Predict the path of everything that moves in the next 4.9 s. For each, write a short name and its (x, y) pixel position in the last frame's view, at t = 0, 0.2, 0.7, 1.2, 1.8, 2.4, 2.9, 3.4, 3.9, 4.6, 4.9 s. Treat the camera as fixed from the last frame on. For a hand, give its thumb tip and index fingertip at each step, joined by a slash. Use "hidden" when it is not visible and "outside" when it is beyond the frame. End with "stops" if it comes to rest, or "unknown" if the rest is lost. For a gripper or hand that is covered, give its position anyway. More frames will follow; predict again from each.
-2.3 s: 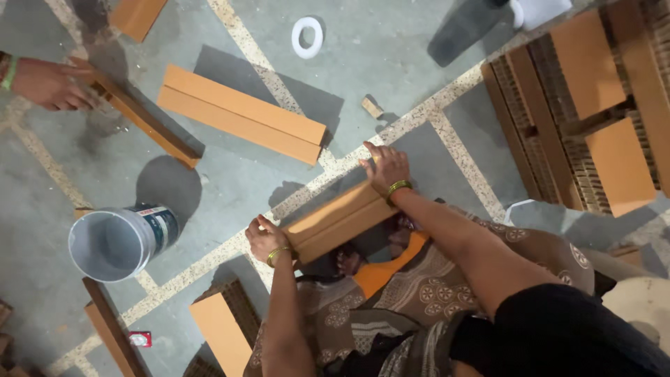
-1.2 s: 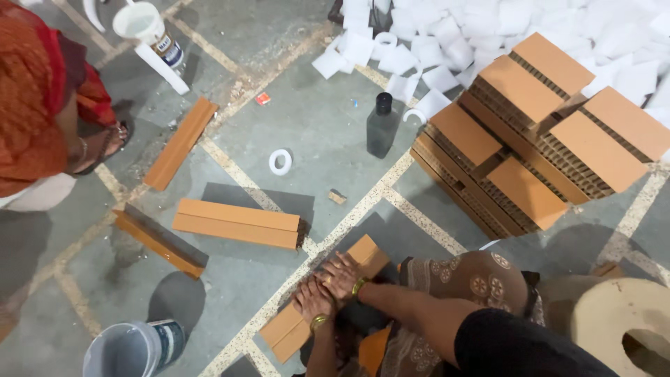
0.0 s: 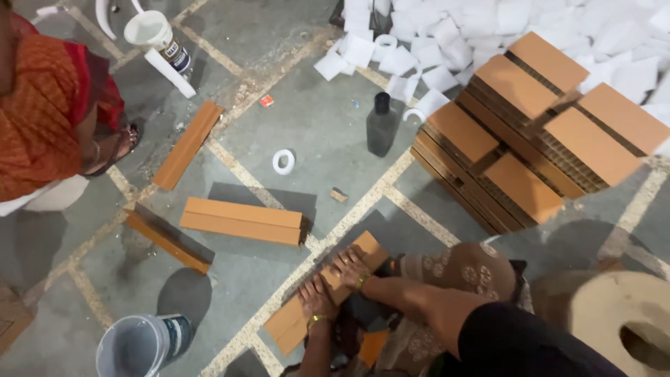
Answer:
long brown honeycomb cardboard block with edge boards: (326, 292) (326, 295) (330, 309) (344, 313) (344, 313) (332, 304) (322, 291) (322, 275) (323, 290) stops
left hand: (331, 289)/(312, 269) (330, 288)/(313, 270) (323, 332)/(312, 323) outside outside/(325, 376) (348, 330)/(325, 308) (329, 314)/(307, 281) (324, 293)/(303, 268) (323, 314)/(302, 282) (292, 322)/(275, 302) (299, 318)/(283, 298)
right hand: (331, 269)/(318, 257) (332, 278)/(317, 269) (358, 277)/(343, 256) (414, 307)/(412, 282) (415, 305)/(411, 289) (368, 259)/(361, 255) (350, 268)/(331, 260) (340, 256)/(327, 248) (344, 261)/(327, 250) (308, 280)/(294, 271) (332, 271)/(315, 267)

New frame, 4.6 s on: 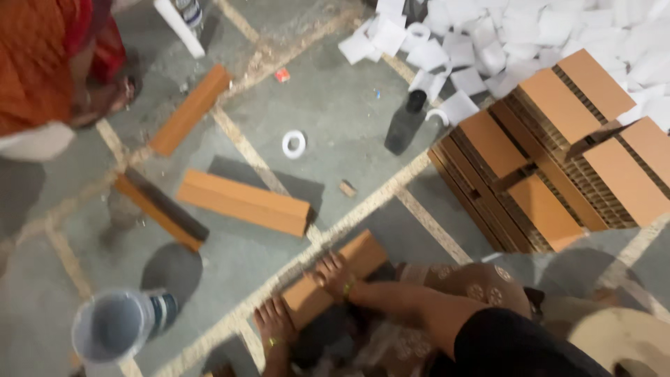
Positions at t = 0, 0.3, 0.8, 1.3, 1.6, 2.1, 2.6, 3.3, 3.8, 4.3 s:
long brown honeycomb cardboard block with edge boards: (322, 284) (325, 286) (314, 293) (318, 298) (320, 289) (328, 294) (321, 287) (325, 289) (327, 282) (323, 285)
left hand: (288, 315)/(273, 293) (295, 312)/(281, 289) (306, 331)/(285, 289) (329, 301)/(312, 265) (329, 294)/(310, 265) (314, 308)/(295, 275) (284, 326)/(266, 293) (321, 305)/(305, 271) (303, 320)/(282, 282) (279, 329)/(262, 293)
right hand: (312, 275)/(298, 265) (336, 268)/(319, 262) (376, 266)/(346, 243) (330, 278)/(322, 256) (326, 288)/(314, 261) (343, 277)/(323, 258) (370, 264)/(349, 245) (332, 273)/(316, 258) (360, 257)/(341, 241) (371, 253)/(350, 237)

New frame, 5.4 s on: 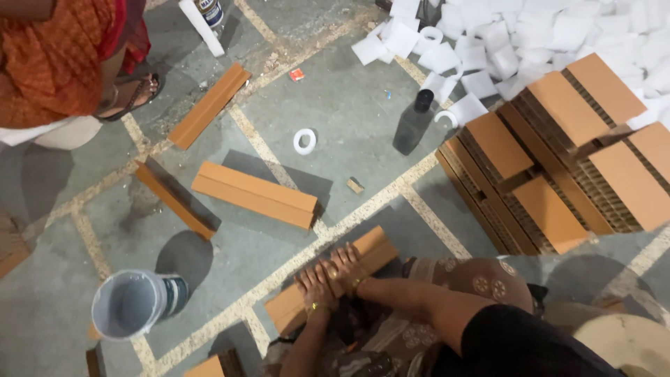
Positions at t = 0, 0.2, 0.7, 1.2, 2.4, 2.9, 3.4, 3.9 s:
left hand: (333, 292)/(316, 261) (321, 302)/(310, 268) (289, 321)/(276, 290) (303, 293)/(287, 270) (288, 314)/(279, 284) (293, 318)/(280, 285) (333, 299)/(316, 264) (326, 289)/(314, 258)
right hand: (327, 279)/(320, 256) (349, 265)/(324, 249) (373, 250)/(354, 234) (362, 251)/(343, 235) (367, 248)/(349, 232) (368, 244)/(349, 232) (334, 281)/(322, 255) (344, 271)/(318, 254)

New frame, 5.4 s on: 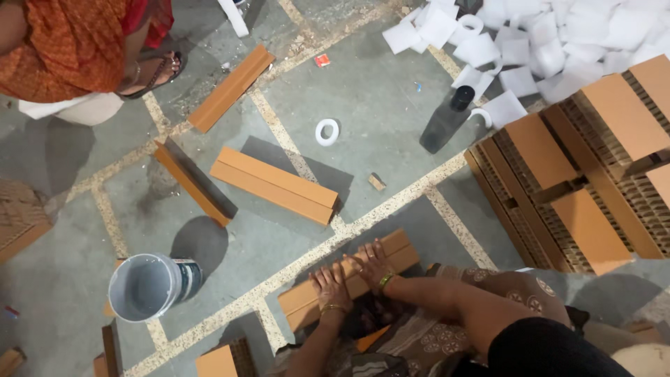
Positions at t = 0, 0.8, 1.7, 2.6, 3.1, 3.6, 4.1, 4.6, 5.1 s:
left hand: (344, 289)/(332, 262) (301, 316)/(291, 283) (437, 346)/(420, 288) (397, 326)/(388, 280) (336, 284)/(328, 254) (340, 275)/(330, 249) (302, 314)/(288, 278) (303, 311)/(288, 275) (338, 312)/(320, 269)
right hand: (363, 278)/(346, 253) (389, 253)/(370, 237) (393, 274)/(366, 238) (390, 282)/(365, 246) (372, 255)/(361, 242) (370, 249)/(361, 237) (359, 276)/(338, 252) (361, 280)/(338, 250) (387, 269)/(364, 245)

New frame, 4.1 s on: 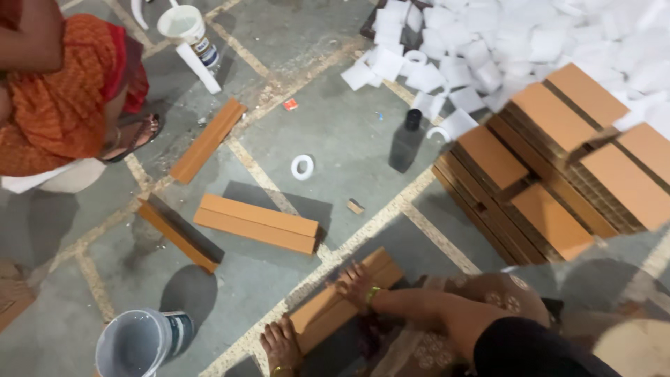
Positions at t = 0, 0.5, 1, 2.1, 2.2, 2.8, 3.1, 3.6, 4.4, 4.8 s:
long brown honeycomb cardboard block with edge boards: (332, 305) (327, 304) (341, 302) (342, 294) (342, 297) (337, 301) stops
left hand: (297, 348)/(280, 313) (298, 344)/(279, 309) (333, 340)/(311, 298) (357, 307)/(327, 280) (357, 310)/(328, 279) (275, 310)/(282, 314) (272, 314)/(277, 318) (264, 313)/(277, 319) (260, 333)/(273, 335) (256, 330)/(270, 332)
right hand: (349, 301)/(326, 279) (352, 304)/(326, 277) (375, 289)/(350, 268) (344, 304)/(329, 279) (345, 308)/(330, 282) (366, 254)/(375, 244) (366, 255)/(373, 246) (386, 233)/(391, 239) (390, 242)/(392, 250) (383, 237)/(388, 243)

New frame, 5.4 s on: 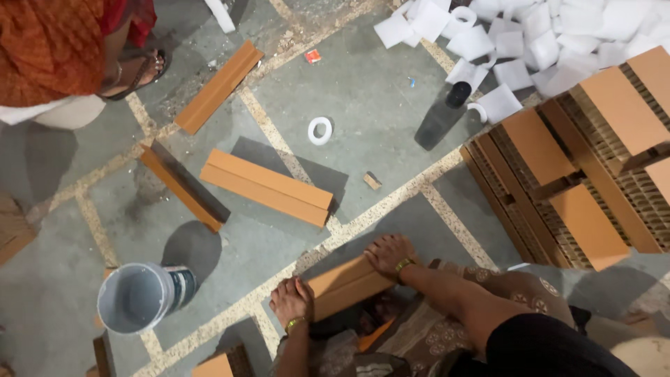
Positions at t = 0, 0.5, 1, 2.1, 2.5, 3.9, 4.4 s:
left hand: (299, 281)/(293, 279) (345, 276)/(337, 267) (340, 274)/(331, 262) (312, 275)/(304, 260) (344, 258)/(336, 244) (260, 287)/(269, 295) (257, 299)/(264, 312)
right hand: (368, 254)/(371, 251) (345, 279)/(342, 268) (348, 269)/(347, 259) (358, 249)/(354, 238) (345, 262)/(344, 252) (396, 225)/(402, 233) (394, 225)/(405, 229)

